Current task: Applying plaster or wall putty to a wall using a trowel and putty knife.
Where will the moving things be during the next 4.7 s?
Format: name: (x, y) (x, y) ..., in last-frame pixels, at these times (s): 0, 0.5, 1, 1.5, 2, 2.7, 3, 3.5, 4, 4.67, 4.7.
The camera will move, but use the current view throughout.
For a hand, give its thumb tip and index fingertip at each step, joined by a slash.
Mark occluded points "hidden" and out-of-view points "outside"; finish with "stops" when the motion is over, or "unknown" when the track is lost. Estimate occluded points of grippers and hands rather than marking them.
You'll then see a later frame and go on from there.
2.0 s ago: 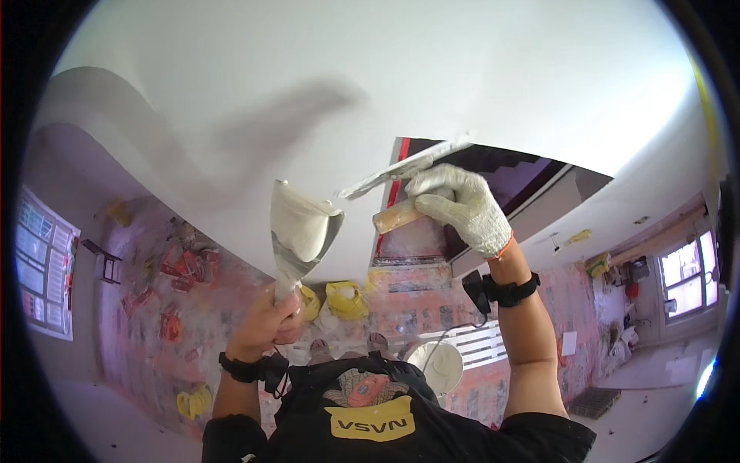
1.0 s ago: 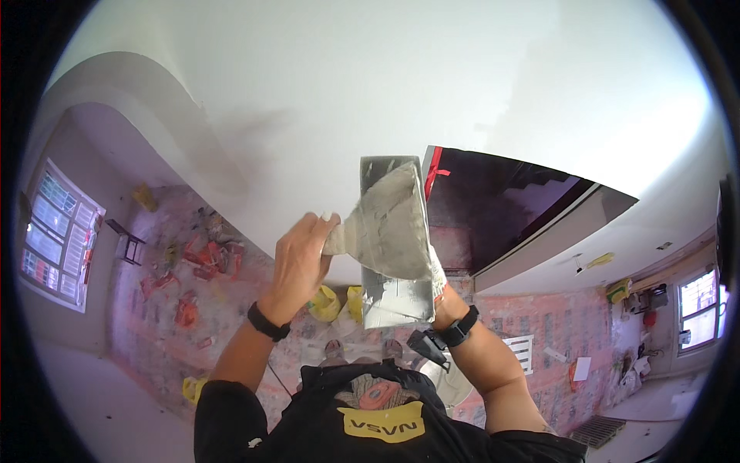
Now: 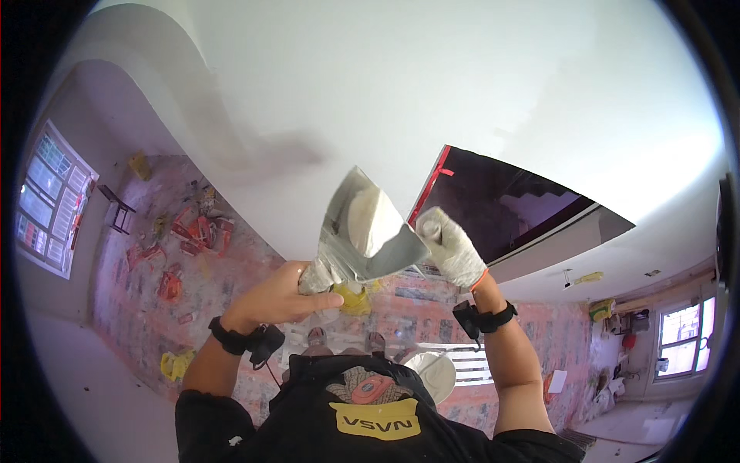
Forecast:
wide-blade metal putty knife: (358, 241) (345, 202) (341, 169) (381, 146) (395, 171) (380, 161) (376, 165) (382, 166) (389, 140) (293, 125) (303, 127)
rectangular steel plastering trowel: (407, 248) (419, 250) (402, 268) (460, 221) (454, 256) (448, 245) (435, 264) (438, 268) (451, 260) (460, 206) (469, 194)
left hand: (342, 301)/(340, 285) (306, 227)/(307, 208) (375, 208)/(378, 218) (181, 389)/(217, 317) (217, 342)/(316, 177) (258, 336)/(388, 128) (280, 348)/(389, 157) (98, 438)/outside (88, 374)/(140, 453) (315, 215)/(331, 216) (300, 221)/(317, 222)
right hand: (415, 237)/(422, 234) (411, 240)/(392, 254) (386, 256)/(376, 238) (415, 257)/(404, 239) (415, 250)/(402, 240) (414, 246)/(400, 239) (399, 256)/(393, 245) (415, 246)/(400, 235) (421, 229)/(404, 223) (461, 187)/(438, 172) (478, 173)/(454, 162)

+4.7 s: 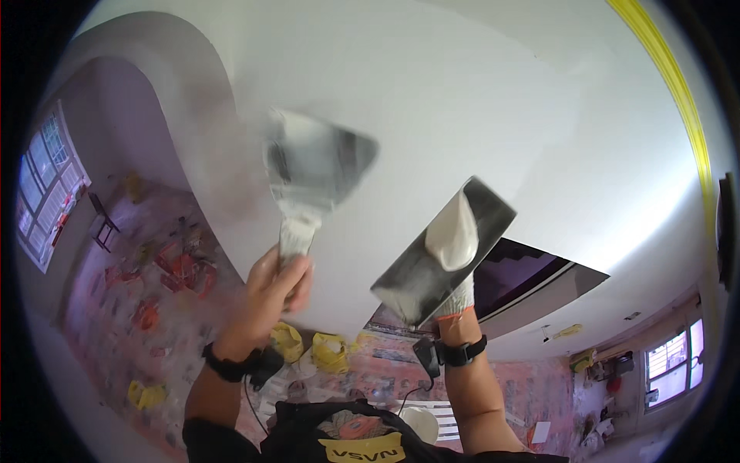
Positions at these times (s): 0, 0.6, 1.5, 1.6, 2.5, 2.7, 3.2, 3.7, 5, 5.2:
wide-blade metal putty knife: (312, 183) (240, 226) (197, 287) (200, 285) (203, 272) (203, 265) (204, 258) (187, 255) (124, 259) (123, 254)
rectangular steel plastering trowel: (444, 252) (341, 211) outside outside outside outside outside outside outside outside
left hand: (302, 260)/(314, 264) (233, 288)/(230, 302) (197, 329)/(194, 348) (194, 323)/(193, 343) (198, 312)/(195, 319) (192, 302)/(193, 305) (187, 303)/(185, 312) (165, 301)/(166, 312) (119, 296)/(120, 307) (117, 288)/(116, 303)
right hand: (452, 234)/(432, 224) (341, 185)/(355, 196) outside outside outside outside unknown

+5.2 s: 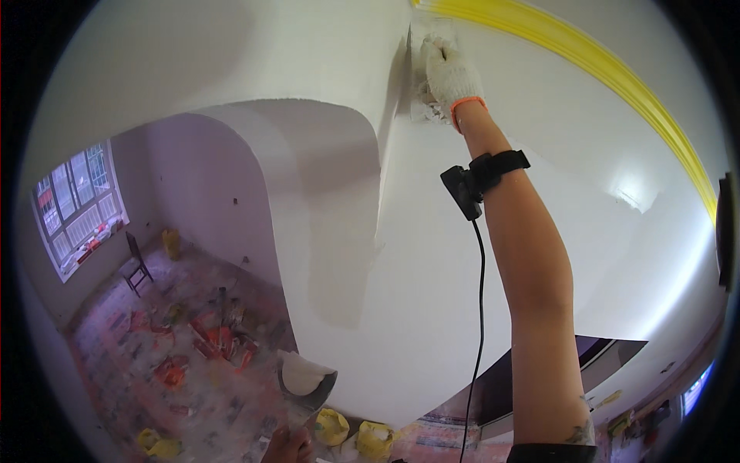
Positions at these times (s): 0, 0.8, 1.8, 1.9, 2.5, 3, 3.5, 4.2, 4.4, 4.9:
wide-blade metal putty knife: (303, 390) (317, 392) (344, 383) (357, 380) (458, 390) (539, 378) (528, 360) (392, 381) (361, 389) (334, 393)
rectangular steel plastering trowel: (434, 71) (440, 77) (591, 117) (616, 135) (666, 243) (570, 341) (542, 372) (623, 222) (595, 205) (442, 164)
left hand: (300, 427)/(299, 440) (314, 434)/(303, 447) (336, 420)/(332, 435) (348, 419)/(343, 434) (445, 423)/(435, 441) (522, 416)/(509, 428) (494, 366)/(511, 349) (394, 411)/(385, 406) (366, 423)/(360, 421) (337, 429)/(335, 431)
right hand: (427, 44)/(433, 41) (423, 72)/(427, 77) (590, 99)/(578, 114) (617, 121)/(602, 127) (668, 237)/(661, 240) (585, 346)/(574, 334) (547, 370)/(537, 369) (645, 221)/(631, 235) (612, 196)/(595, 215) (442, 156)/(448, 151)

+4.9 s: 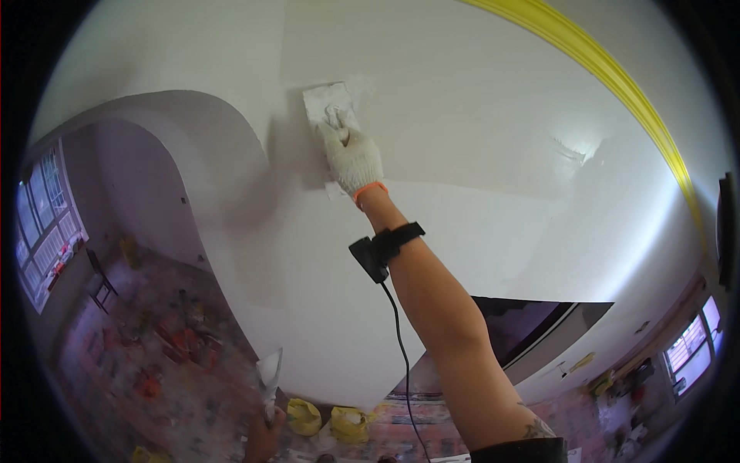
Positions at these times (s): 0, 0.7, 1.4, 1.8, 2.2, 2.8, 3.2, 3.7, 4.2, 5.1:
wide-blade metal putty knife: (271, 379) (349, 363) (458, 362) (429, 335) (416, 313) (283, 367) (278, 378) (290, 373) (380, 369) (447, 345)
rectangular steel plastering trowel: (335, 137) (587, 196) (527, 272) (459, 358) (481, 326) (508, 212) (350, 181) (472, 191) (581, 253) (473, 356)
left hand: (279, 415)/(279, 416) (357, 402)/(354, 406) (444, 404)/(435, 401) (413, 376)/(405, 360) (375, 333)/(380, 314) (294, 399)/(288, 400) (288, 410)/(284, 410) (300, 408)/(298, 410) (382, 410)/(374, 414) (428, 380)/(425, 364)
right hand: (330, 128)/(344, 122) (589, 192)/(581, 191) (525, 283)/(525, 266) (466, 345)/(457, 342) (486, 315)/(475, 316) (521, 210)/(503, 227) (342, 178)/(344, 191) (455, 205)/(459, 203) (574, 252)/(571, 252) (480, 351)/(471, 348)

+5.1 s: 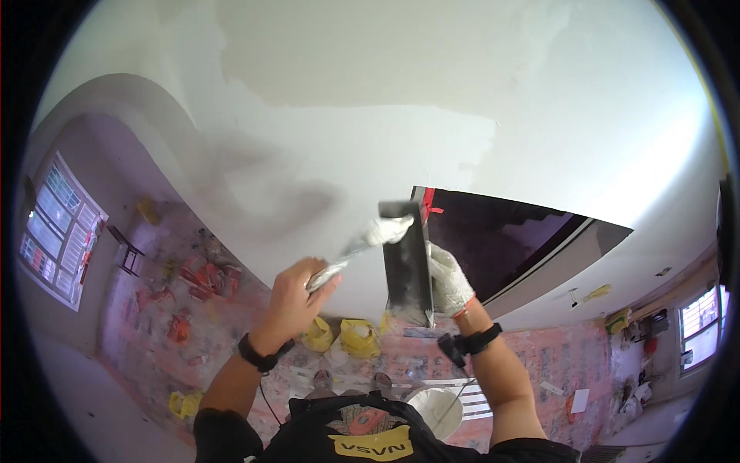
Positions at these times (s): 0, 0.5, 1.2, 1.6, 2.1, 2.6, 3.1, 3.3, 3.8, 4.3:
wide-blade metal putty knife: (361, 245) (311, 234) (226, 299) (209, 304) (269, 278) (372, 300) (237, 274) (215, 292) (268, 276) (365, 309)
rectangular steel plastering trowel: (407, 263) (452, 197) (299, 116) (274, 114) (515, 144) (450, 202) (278, 130) (249, 101) (490, 106) (483, 186)
left hand: (334, 288)/(330, 267) (284, 266)/(281, 249) (230, 321)/(228, 320) (216, 333)/(216, 333) (272, 314)/(271, 316) (356, 339)/(351, 332) (241, 316)/(240, 305) (226, 326)/(222, 321) (273, 318)/(268, 313) (348, 355)/(345, 346)
right hand: (416, 258)/(407, 252) (463, 189)/(452, 195) (291, 122)/(298, 128) (251, 141)/(264, 129) (506, 154)/(497, 155) (499, 182)/(467, 201) (265, 157)/(272, 157) (237, 125)/(242, 114) (483, 123)/(475, 123) (531, 177)/(501, 186)

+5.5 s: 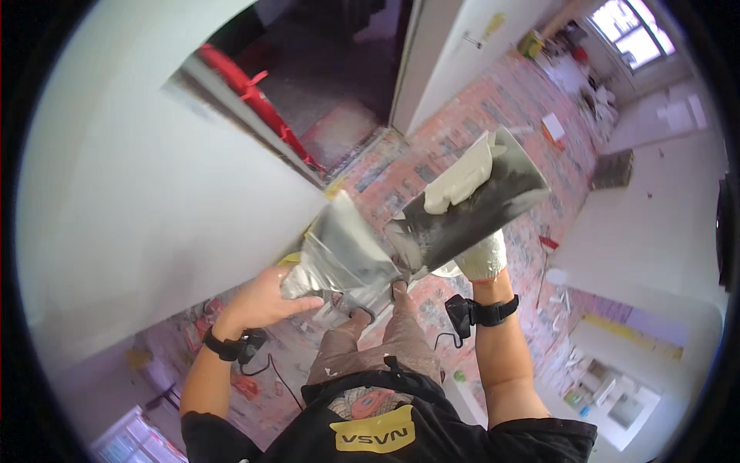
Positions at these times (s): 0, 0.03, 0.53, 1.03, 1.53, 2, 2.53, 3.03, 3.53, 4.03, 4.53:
wide-blade metal putty knife: (340, 257) (361, 251) (435, 235) (422, 235) (455, 246) (474, 230) (347, 188) hidden hidden hidden hidden
rectangular steel plastering trowel: (467, 204) (477, 209) (501, 300) (462, 354) (471, 335) (489, 271) (427, 222) (316, 187) (274, 170) (209, 201) (105, 284)
left hand: (320, 297)/(314, 271) (338, 299)/(333, 272) (416, 245)/(411, 233) (415, 239)/(411, 236) (450, 255)/(443, 245) (455, 241)/(452, 231) (285, 207)/(299, 185) unknown
right hand: (468, 202)/(447, 189) (482, 204)/(463, 190) (505, 303)/(506, 306) (467, 357)/(466, 360) (476, 337)/(473, 340) (492, 271)/(483, 268) (458, 197)/(437, 189) (327, 169)/(289, 174) (280, 150)/(245, 152) (230, 142)/(248, 179) (109, 290)/(122, 292)

